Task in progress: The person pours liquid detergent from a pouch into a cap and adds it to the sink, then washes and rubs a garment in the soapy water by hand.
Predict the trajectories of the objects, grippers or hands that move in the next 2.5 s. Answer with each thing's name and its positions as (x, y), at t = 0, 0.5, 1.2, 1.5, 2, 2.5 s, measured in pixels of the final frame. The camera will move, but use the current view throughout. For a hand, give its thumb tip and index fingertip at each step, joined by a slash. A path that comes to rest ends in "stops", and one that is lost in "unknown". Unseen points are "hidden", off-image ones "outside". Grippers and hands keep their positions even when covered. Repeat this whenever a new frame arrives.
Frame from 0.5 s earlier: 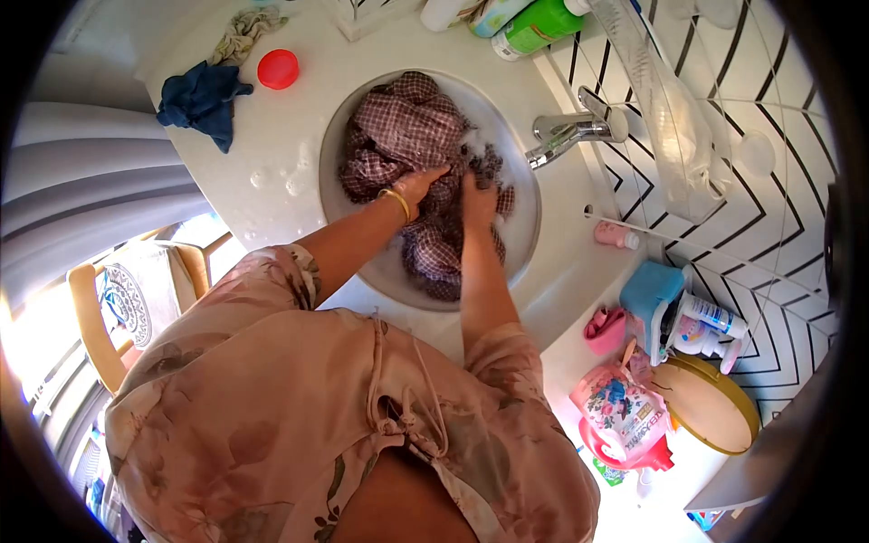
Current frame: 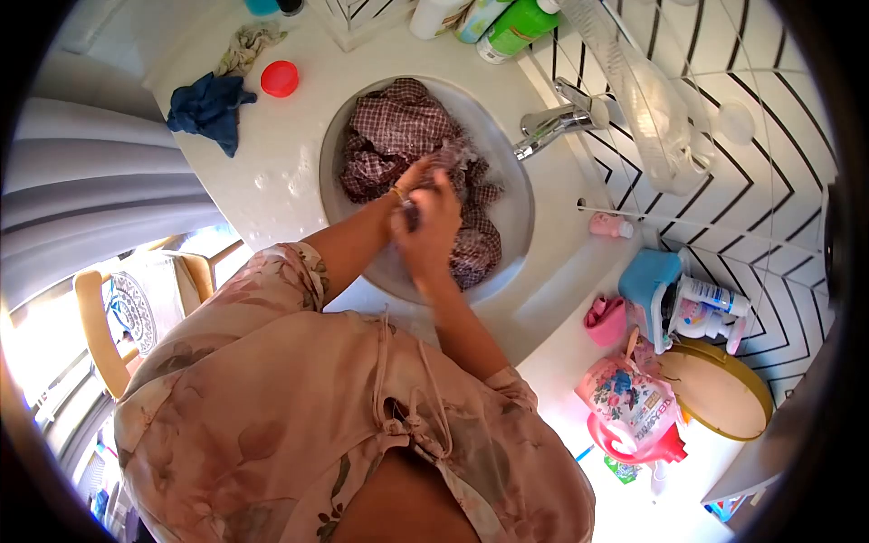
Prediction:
maroon checked garment: (418, 166) (408, 192) (426, 199) (413, 193) (418, 188) (437, 209)
left hand: (437, 164)/(453, 169) (444, 245)/(430, 236) (437, 261)/(431, 263) (411, 211)/(432, 226) (439, 184)/(453, 191) (386, 189)/(450, 208)
right hand: (420, 195)/(433, 188) (448, 181)/(463, 169) (520, 206)/(521, 195) (448, 182)/(463, 173) (467, 205)/(465, 189) (488, 270)/(509, 227)

